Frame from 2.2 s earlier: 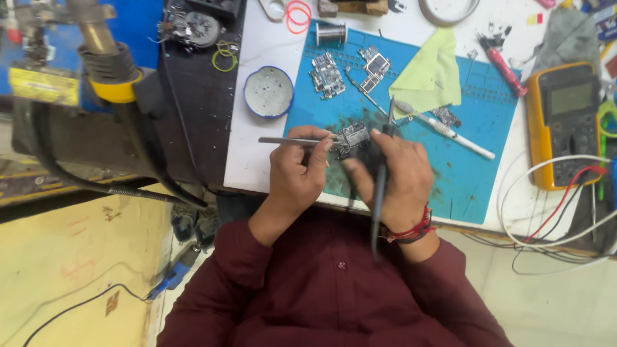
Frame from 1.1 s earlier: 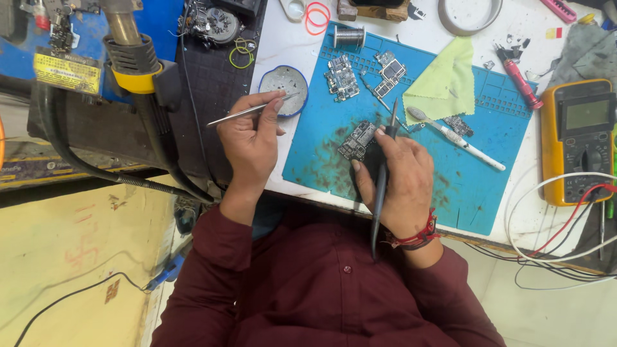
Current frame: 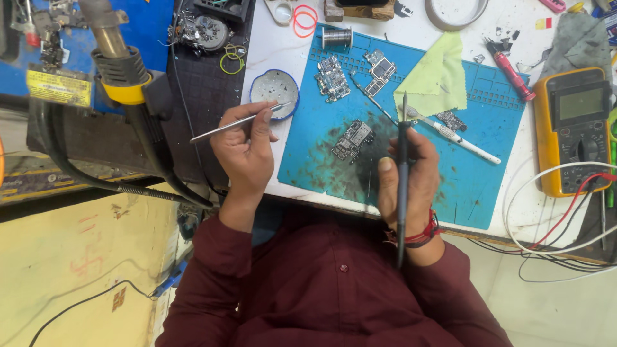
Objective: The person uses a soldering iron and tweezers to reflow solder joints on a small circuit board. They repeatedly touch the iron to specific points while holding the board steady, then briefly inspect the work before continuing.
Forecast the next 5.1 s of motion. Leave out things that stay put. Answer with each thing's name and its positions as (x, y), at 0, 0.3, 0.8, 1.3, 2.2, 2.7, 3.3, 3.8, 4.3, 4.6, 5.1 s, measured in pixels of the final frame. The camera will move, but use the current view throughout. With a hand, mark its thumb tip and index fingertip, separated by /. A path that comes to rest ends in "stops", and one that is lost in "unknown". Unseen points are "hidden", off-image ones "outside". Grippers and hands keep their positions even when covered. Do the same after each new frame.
metal tweezers: (239, 122) (289, 143) (304, 144) (313, 149) (315, 149) (316, 149) (312, 147) stops
soldering iron: (403, 166) (404, 189) (404, 204) (404, 206) (402, 206) (403, 206) (402, 205) (400, 205) (380, 176) (374, 179) (404, 197)
small circuit board: (352, 141) (352, 141) (352, 141) (352, 141) (353, 141) (353, 140) (353, 141) (353, 141) (353, 143) (342, 159) (344, 158)
left hand: (268, 111)/(266, 105) (321, 137)/(321, 132) (334, 142)/(332, 139) (342, 149)/(338, 148) (343, 150)/(339, 148) (343, 150)/(340, 148) (340, 148)/(338, 147) stops
right hand: (385, 157)/(411, 130) (388, 163)/(399, 156) (382, 177)/(388, 178) (382, 179)/(388, 180) (378, 180)/(387, 182) (379, 180)/(388, 181) (380, 179)/(387, 182) (378, 180)/(385, 182) (350, 166)/(374, 137) (365, 164)/(359, 145) (386, 172)/(391, 160)

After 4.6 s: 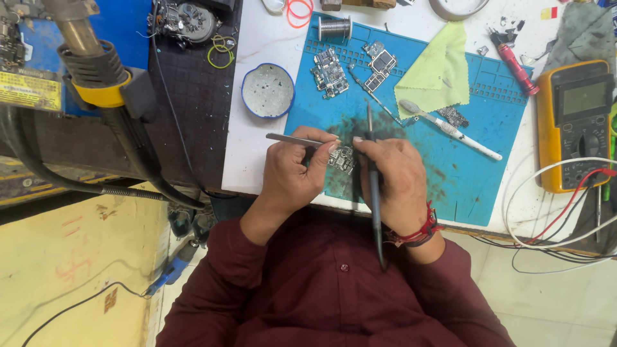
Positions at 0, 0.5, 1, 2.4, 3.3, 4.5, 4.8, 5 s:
metal tweezers: (303, 142) (307, 143) (309, 144) (308, 155) stops
soldering iron: (373, 176) (403, 194) (401, 200) stops
left hand: (334, 142)/(331, 139) (336, 145)/(334, 143) (337, 145)/(333, 142) (335, 153)/(332, 152) stops
right hand: (363, 160)/(358, 142) (384, 169)/(390, 156) (373, 178)/(378, 174) (374, 175)/(381, 175) (370, 175)/(377, 174) stops

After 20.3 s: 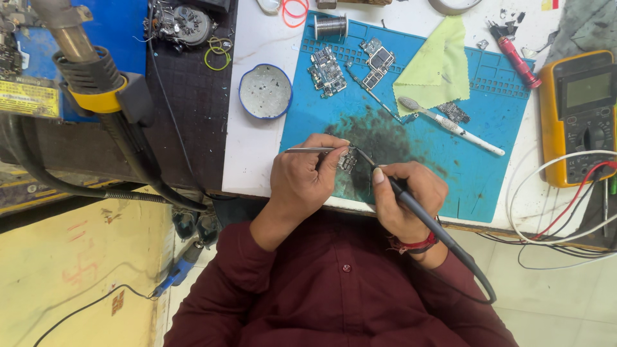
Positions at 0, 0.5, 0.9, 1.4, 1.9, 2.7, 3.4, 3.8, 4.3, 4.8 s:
metal tweezers: (316, 150) (294, 144) (294, 144) (280, 140) (264, 141) (303, 156) stops
soldering iron: (406, 199) (405, 196) (405, 190) (364, 183) (357, 172) (400, 194) (397, 195) (397, 195) (398, 187) (399, 194)
small circuit board: (345, 158) (339, 155) (339, 155) (335, 147) (334, 144) (338, 140) stops
left hand: (344, 146)/(343, 144) (326, 140)/(324, 135) (323, 139)/(320, 135) (311, 136)/(306, 130) (290, 135)/(283, 126) (329, 149)/(327, 146) stops
right hand: (378, 168)/(385, 172) (380, 170)/(390, 166) (373, 169)/(385, 159) (343, 172)/(353, 143) (332, 168)/(342, 128) (374, 174)/(380, 171) (372, 174)/(376, 171) (371, 174)/(375, 171) (375, 167)/(385, 159) (370, 171)/(375, 167)

